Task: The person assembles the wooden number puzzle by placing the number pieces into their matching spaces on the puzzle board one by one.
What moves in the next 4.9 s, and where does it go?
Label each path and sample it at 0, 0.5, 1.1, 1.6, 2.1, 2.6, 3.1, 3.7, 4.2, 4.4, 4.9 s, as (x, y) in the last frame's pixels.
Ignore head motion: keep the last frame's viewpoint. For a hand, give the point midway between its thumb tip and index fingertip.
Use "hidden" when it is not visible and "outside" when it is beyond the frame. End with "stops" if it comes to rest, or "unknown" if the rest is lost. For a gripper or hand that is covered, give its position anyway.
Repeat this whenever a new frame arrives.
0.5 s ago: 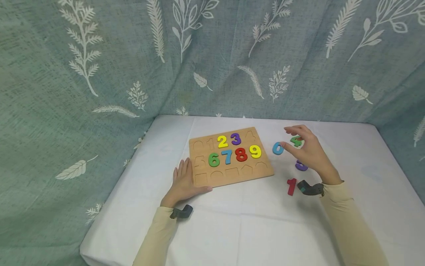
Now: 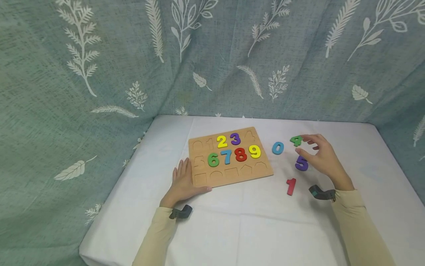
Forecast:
purple number 5 piece: (302, 164) (302, 164) (301, 162) (302, 161) (302, 161) (299, 159) (291, 155) (271, 148) (253, 144) (247, 143) (236, 142)
right hand: (290, 143) (294, 149) (293, 158) (291, 163) (291, 163) (288, 160) (279, 156) (259, 149) (241, 146) (235, 144) (225, 144)

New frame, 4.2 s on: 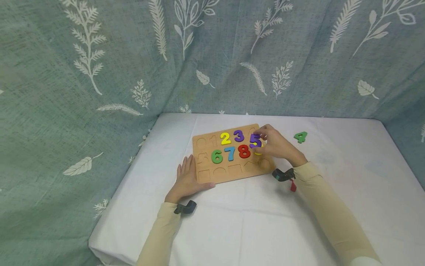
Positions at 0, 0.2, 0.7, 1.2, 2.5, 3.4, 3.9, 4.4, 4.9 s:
purple number 5 piece: (256, 140) (250, 139) (239, 138) (233, 140) (211, 148) (204, 156) (203, 158) stops
right hand: (244, 143) (239, 141) (228, 141) (221, 141) (200, 148) (194, 158) (193, 159) (192, 160) (196, 151)

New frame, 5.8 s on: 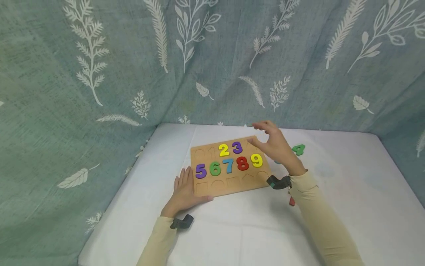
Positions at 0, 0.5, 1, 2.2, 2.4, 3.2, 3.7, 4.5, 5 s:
green number 4 piece: (299, 149) (299, 149) (299, 149) (299, 149) (299, 149) (298, 149) (296, 148) (283, 140) (275, 138)
right hand: (242, 132) (279, 128) (295, 131) (294, 148) (293, 149) (291, 149) (289, 148) (277, 141) (269, 139)

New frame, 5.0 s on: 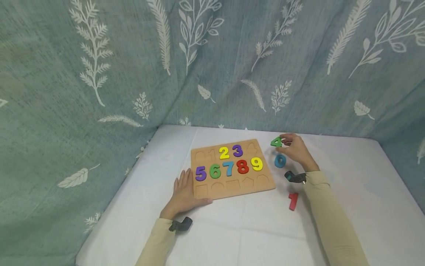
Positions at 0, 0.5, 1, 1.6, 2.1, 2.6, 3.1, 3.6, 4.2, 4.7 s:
green number 4 piece: (276, 142) (268, 139) (260, 139) (254, 143) (252, 146) stops
right hand: (270, 142) (261, 138) (252, 139) (246, 143) (244, 146) (244, 147) (244, 147) (245, 147) (256, 138) (272, 143)

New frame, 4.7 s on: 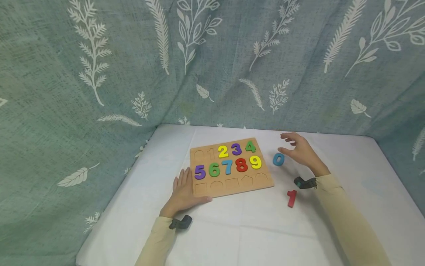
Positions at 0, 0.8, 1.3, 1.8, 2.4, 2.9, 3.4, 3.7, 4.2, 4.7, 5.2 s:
blue number 0 piece: (278, 159) (278, 159) (279, 159) (279, 159) (278, 159) (277, 159) (274, 155) (267, 151) (253, 146) (240, 144) (226, 144)
right hand: (271, 142) (275, 155) (272, 158) (271, 158) (270, 159) (269, 159) (264, 156) (259, 152) (245, 148) (231, 145) (218, 146)

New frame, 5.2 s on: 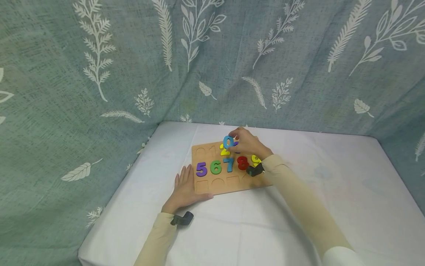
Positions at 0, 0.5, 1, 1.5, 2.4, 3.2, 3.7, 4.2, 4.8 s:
blue number 0 piece: (228, 142) (218, 142) (208, 146) (203, 148) (200, 152) stops
right hand: (220, 144) (209, 144) (199, 147) (194, 151) (191, 155) (192, 153) (199, 141) (217, 140) (257, 150)

